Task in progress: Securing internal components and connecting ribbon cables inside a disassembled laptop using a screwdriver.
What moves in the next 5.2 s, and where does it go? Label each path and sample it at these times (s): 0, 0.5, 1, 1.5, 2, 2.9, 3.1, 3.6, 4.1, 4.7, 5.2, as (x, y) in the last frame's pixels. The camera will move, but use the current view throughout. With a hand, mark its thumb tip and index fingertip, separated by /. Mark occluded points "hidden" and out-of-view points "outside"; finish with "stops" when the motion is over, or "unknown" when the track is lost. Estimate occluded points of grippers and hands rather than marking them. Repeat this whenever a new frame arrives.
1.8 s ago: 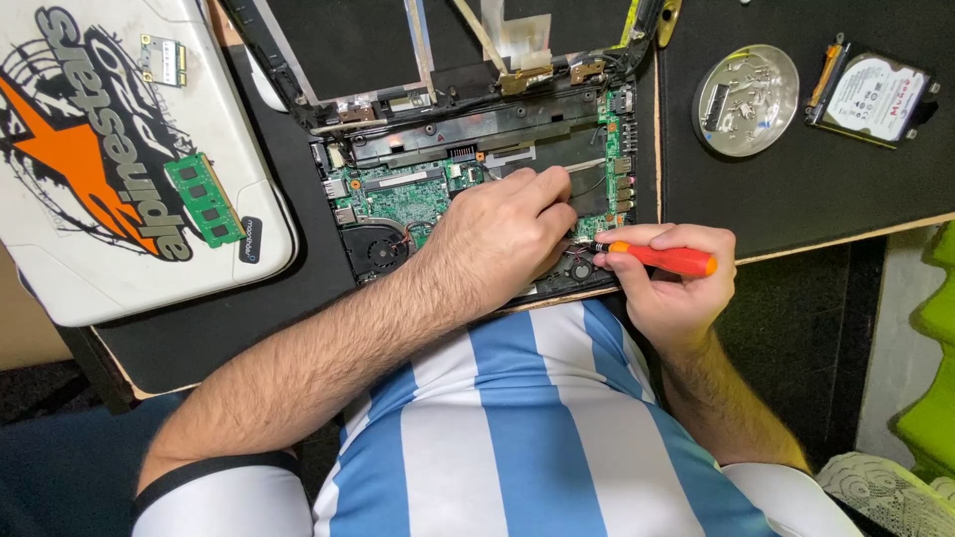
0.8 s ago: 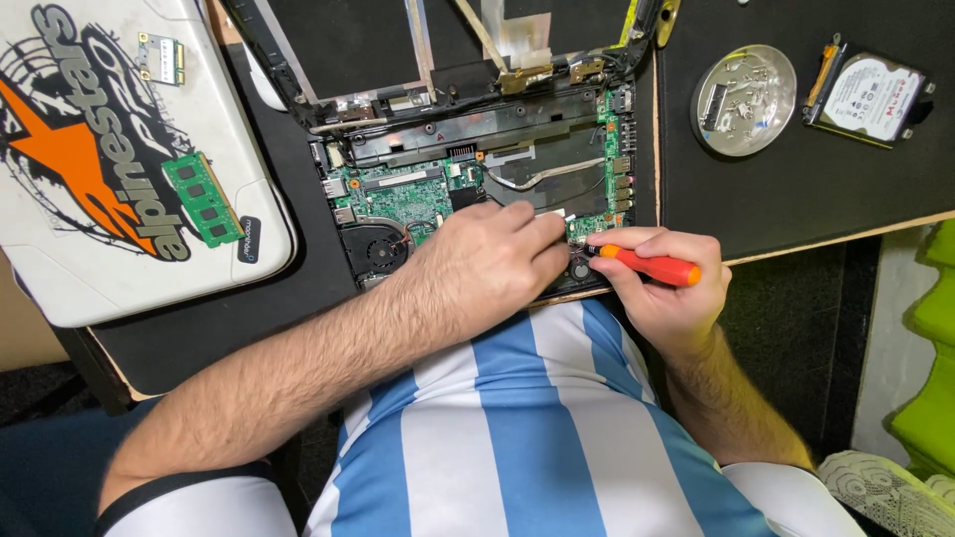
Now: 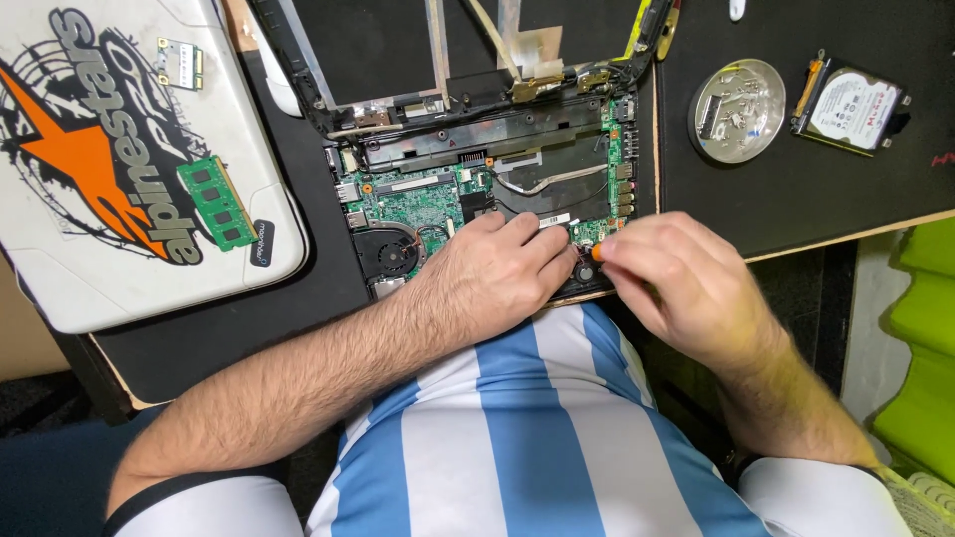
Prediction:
left hand: (564, 258)/(554, 258) (558, 253)/(562, 251) (561, 262)/(561, 256) (559, 259)/(560, 259) (558, 256)/(546, 268) (553, 255)/(548, 266) (549, 255)/(541, 275) (553, 253)/(540, 275) (554, 256)/(540, 277) (553, 258)/(545, 266) (545, 249)/(535, 272)
right hand: (602, 265)/(599, 254) (620, 265)/(611, 259) (582, 277)/(642, 287) (608, 253)/(631, 281) (613, 247)/(622, 274) (621, 265)/(614, 285) (619, 259)/(612, 283) (624, 262)/(620, 286) (626, 259)/(626, 283) stops

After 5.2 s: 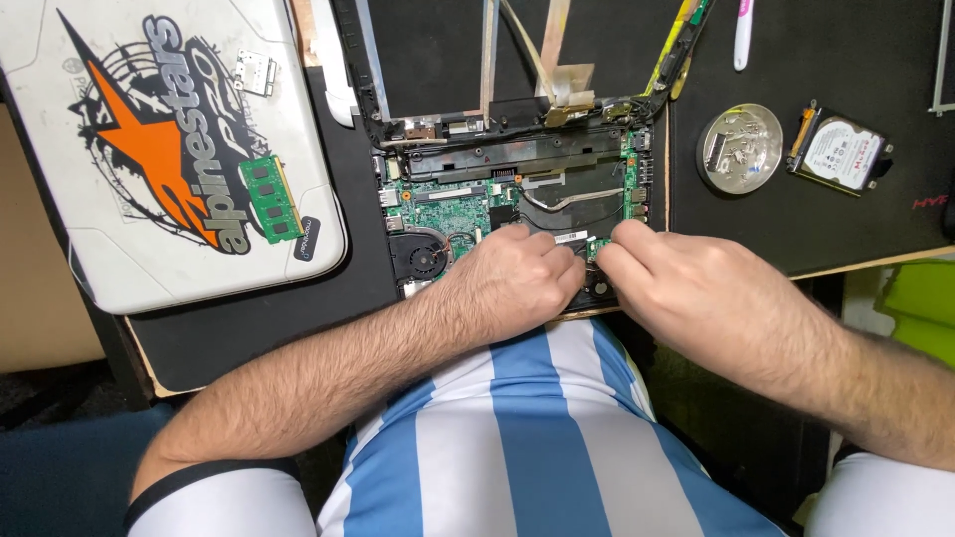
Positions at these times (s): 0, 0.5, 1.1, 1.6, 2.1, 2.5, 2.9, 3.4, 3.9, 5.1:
orange-red screwdriver: hidden (655, 269) (660, 271) (653, 274) (635, 279) (631, 282) (642, 268) stops
left hand: (563, 262)/(554, 283) (579, 265)/(570, 265) (582, 267)/(575, 267) stops
right hand: (641, 266)/(642, 287) (625, 267)/(659, 244) (636, 267)/(670, 251) (621, 268)/(654, 258) (610, 277)/(643, 281) (610, 275)/(643, 292) (619, 265)/(661, 273) (616, 270)/(653, 287) (616, 269)/(653, 279) (616, 269)/(650, 280)

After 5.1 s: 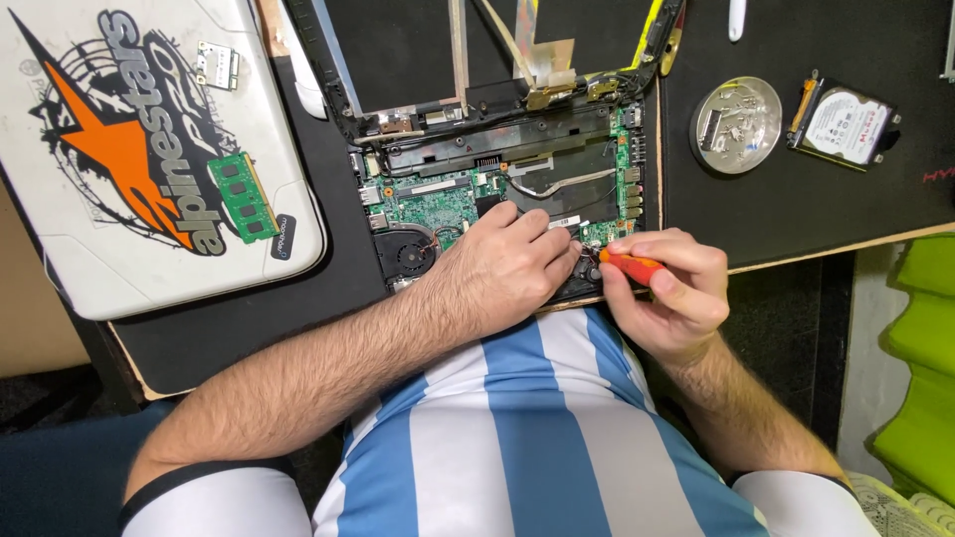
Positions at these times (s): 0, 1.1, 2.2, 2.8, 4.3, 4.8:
orange-red screwdriver: (628, 265) (851, 140) (834, 147) (738, 201) (631, 243) (706, 252)
left hand: (578, 257)/(563, 254) (611, 237)/(642, 180) (589, 149)/(618, 144) (622, 232)/(627, 206) (587, 249)/(586, 243) (585, 250)/(584, 242)
right hand: (606, 259)/(640, 271) (815, 137)/(928, 140) (798, 141)/(922, 133) (699, 210)/(809, 182) (627, 238)/(619, 220) (669, 247)/(673, 233)

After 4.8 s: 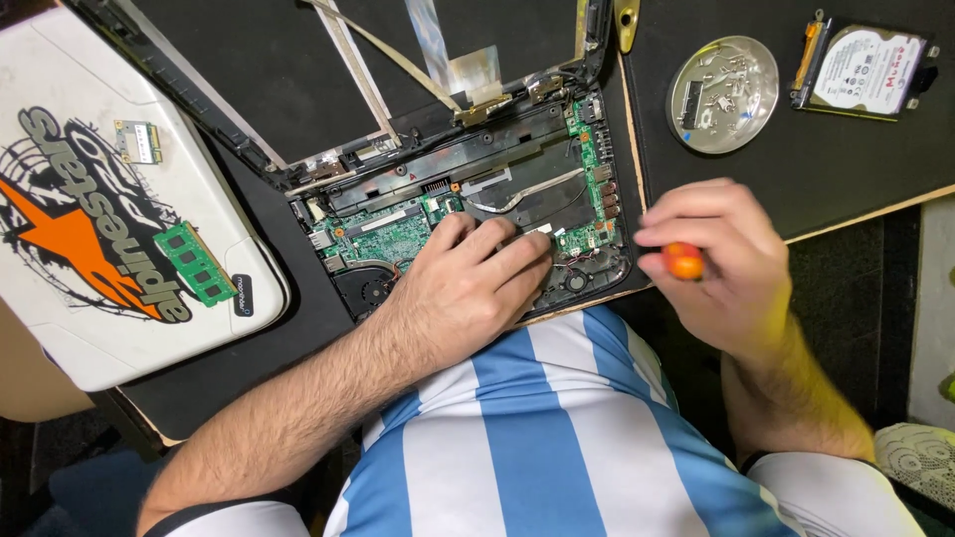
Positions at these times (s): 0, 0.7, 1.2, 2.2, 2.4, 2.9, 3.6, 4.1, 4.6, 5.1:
orange-red screwdriver: (680, 261) (627, 272) (634, 273) stops
left hand: (548, 268)/(547, 259) (546, 265)/(551, 257) (546, 261)/(550, 251) (543, 271)/(559, 259) stops
right hand: (638, 259)/(643, 240) (608, 280)/(615, 253) (612, 280)/(626, 255) (612, 281)/(624, 257) (611, 281)/(623, 257) (618, 281)/(630, 258) (614, 280)/(626, 256) (620, 280)/(632, 256) (613, 279)/(625, 258) (612, 279)/(625, 257)

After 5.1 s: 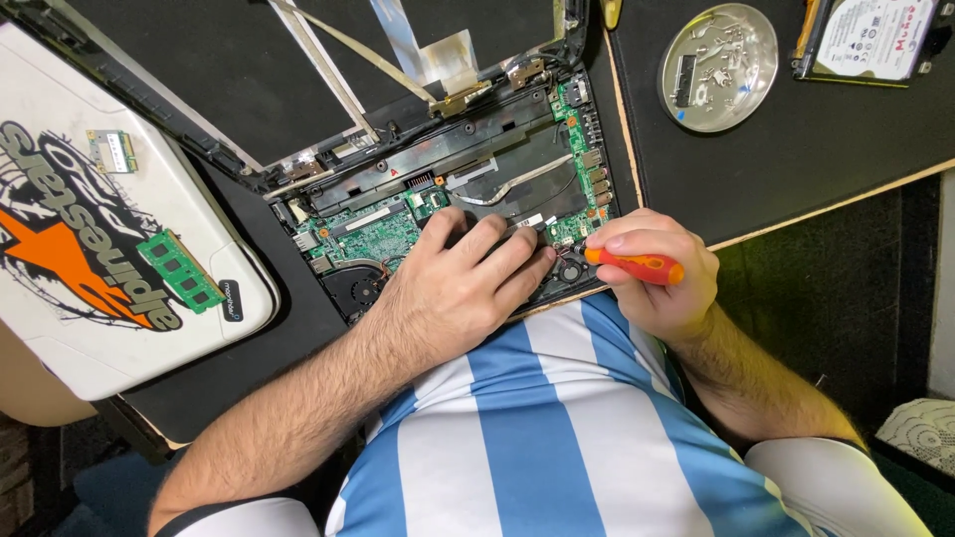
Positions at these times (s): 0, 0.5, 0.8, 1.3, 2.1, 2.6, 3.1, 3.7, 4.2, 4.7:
orange-red screwdriver: (627, 264) (627, 263) (625, 263) (626, 263) (626, 262) (605, 243) (580, 235) (649, 261) (643, 267) (639, 271)
right hand: (602, 271)/(616, 247) (602, 268)/(616, 244) (599, 267)/(615, 244) (598, 266)/(613, 246) (599, 264)/(613, 247) (580, 253)/(607, 223) (549, 241)/(577, 215) (637, 268)/(660, 246) (629, 274)/(658, 254) (622, 274)/(644, 258)

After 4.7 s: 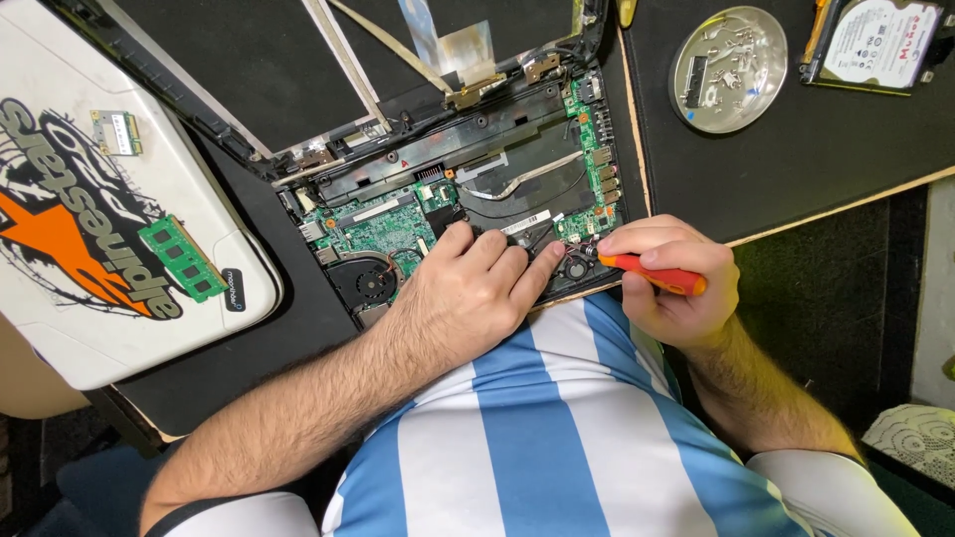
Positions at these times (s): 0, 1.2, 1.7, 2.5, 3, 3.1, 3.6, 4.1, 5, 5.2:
orange-red screwdriver: (645, 270) (643, 261) (641, 260) (579, 257) (593, 268) (596, 267) (586, 266) (597, 275) stops
left hand: (529, 260)/(556, 243) (553, 276)/(558, 256) (548, 272)/(542, 263) (541, 264)/(538, 267) (549, 262)/(529, 272) (542, 259)/(530, 273) (545, 264)/(535, 261) stops
right hand: (628, 273)/(649, 258) (631, 264)/(654, 248) (623, 261)/(648, 247) (589, 264)/(588, 255) (573, 262)/(611, 287) (569, 256)/(609, 284) (567, 267)/(582, 278) (579, 268)/(612, 295) (570, 272)/(580, 293) (570, 264)/(581, 280)

